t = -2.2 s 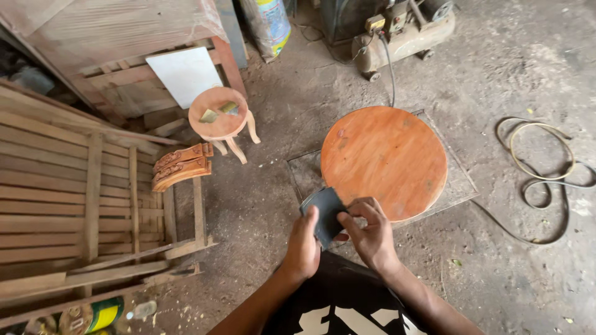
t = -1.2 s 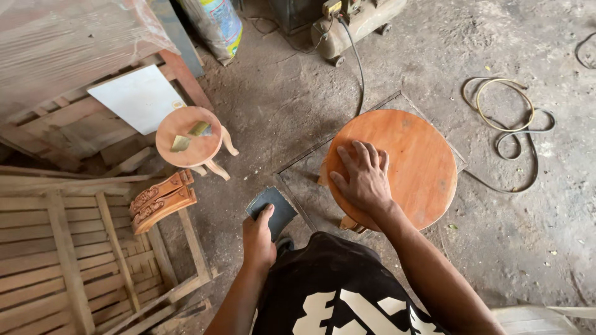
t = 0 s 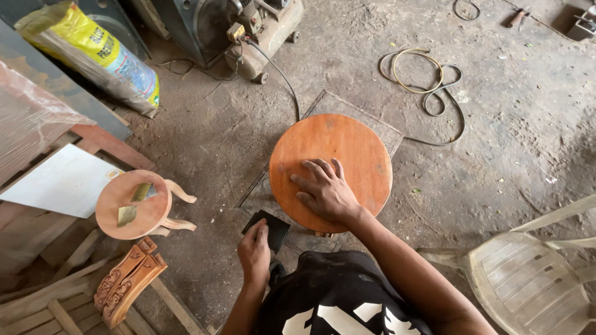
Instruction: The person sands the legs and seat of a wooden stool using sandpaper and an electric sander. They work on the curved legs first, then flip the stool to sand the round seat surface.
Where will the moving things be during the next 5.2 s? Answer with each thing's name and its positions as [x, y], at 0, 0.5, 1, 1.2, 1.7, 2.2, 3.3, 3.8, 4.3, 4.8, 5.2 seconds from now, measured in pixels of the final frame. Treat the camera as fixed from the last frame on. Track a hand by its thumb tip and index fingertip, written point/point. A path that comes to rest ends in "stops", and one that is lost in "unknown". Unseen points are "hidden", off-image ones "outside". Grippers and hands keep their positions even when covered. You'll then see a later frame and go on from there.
round orange wooden stool: [331, 173] [295, 182] [375, 154] [447, 104] outside outside outside outside stops
dark folded sandpaper: [267, 229] [270, 211] [274, 187] [337, 136] [460, 17] outside hidden outside outside outside outside
left hand: [266, 225]/[264, 219] [258, 208]/[259, 203] [312, 191]/[294, 178] [378, 151]/[353, 135] [484, 37]/[471, 35] outside [445, 8]/[434, 18] outside outside outside outside
right hand: [299, 196]/[293, 178] [322, 173]/[358, 153] [378, 163]/[378, 157] [432, 138]/[424, 134] [546, 66]/[530, 71] outside [482, 12]/[479, 19] outside outside outside outside

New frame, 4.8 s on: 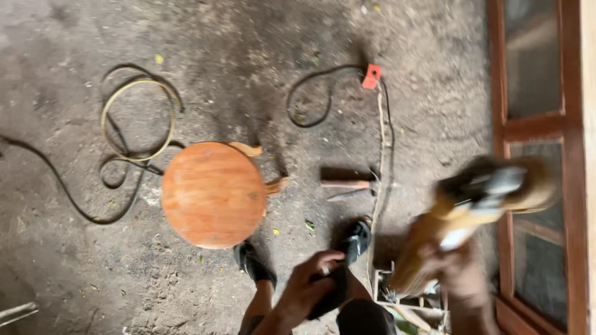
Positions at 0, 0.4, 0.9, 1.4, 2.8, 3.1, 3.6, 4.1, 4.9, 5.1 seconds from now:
dark folded sandpaper: [330, 288] [299, 308] [285, 297] [279, 273] [293, 284] [263, 267] stops
yellow electric sander: [466, 212] [380, 256] [358, 273] [367, 261] [345, 215] [334, 219] [347, 216] [346, 214] [341, 209] [356, 204]
left hand: [330, 285]/[339, 267] [295, 298]/[295, 288] [276, 295]/[271, 271] [268, 268]/[270, 260] [345, 291]/[327, 248] [307, 255]/[274, 218] [308, 259]/[276, 220] stops
right hand: [402, 242]/[405, 213] [358, 303]/[351, 267] [350, 274]/[346, 261] [347, 267]/[353, 248] [325, 227]/[331, 215] [316, 228]/[322, 217] [327, 225]/[334, 215] [325, 224]/[332, 215] [324, 219]/[330, 207] [334, 213]/[342, 204]

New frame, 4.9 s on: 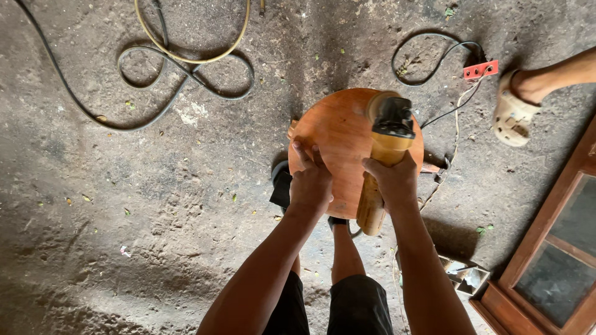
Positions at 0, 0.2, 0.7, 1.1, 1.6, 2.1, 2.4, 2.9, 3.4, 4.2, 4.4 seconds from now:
dark folded sandpaper: [280, 191] [281, 191] [280, 192] [279, 190] [277, 190] [280, 192] [282, 191] [281, 191] [279, 189] [341, 243] [345, 243]
yellow electric sander: [386, 156] [404, 157] [356, 166] [394, 163] [384, 170] [396, 166] [368, 156] [421, 167] [370, 163] [455, 202] [461, 212]
left hand: [329, 196]/[311, 146] [328, 196]/[311, 146] [327, 194]/[310, 147] [328, 196]/[311, 145] [326, 198]/[310, 147] [328, 199]/[313, 148] [331, 199]/[314, 148] [330, 198]/[314, 148] [329, 195]/[311, 146] [393, 271]/[406, 237] [391, 273]/[406, 240]
right hand: [367, 160]/[378, 150] [381, 158]/[391, 151] [338, 173]/[351, 160] [372, 163]/[384, 155] [362, 172]/[373, 163] [373, 168]/[384, 159] [350, 162]/[364, 150] [397, 170]/[407, 163] [352, 170]/[365, 158] [434, 198]/[441, 192] [441, 206]/[448, 199]

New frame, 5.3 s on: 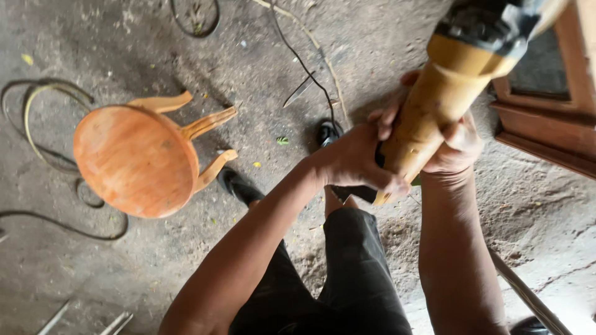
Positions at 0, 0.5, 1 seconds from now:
dark folded sandpaper: [354, 193] [330, 179] [247, 202]
yellow electric sander: [445, 93] [557, 55] outside
left hand: [406, 193]/[413, 140] [354, 167]/[339, 148] [271, 183]/[253, 174]
right hand: [428, 123]/[408, 87] [513, 66]/[536, 54] outside

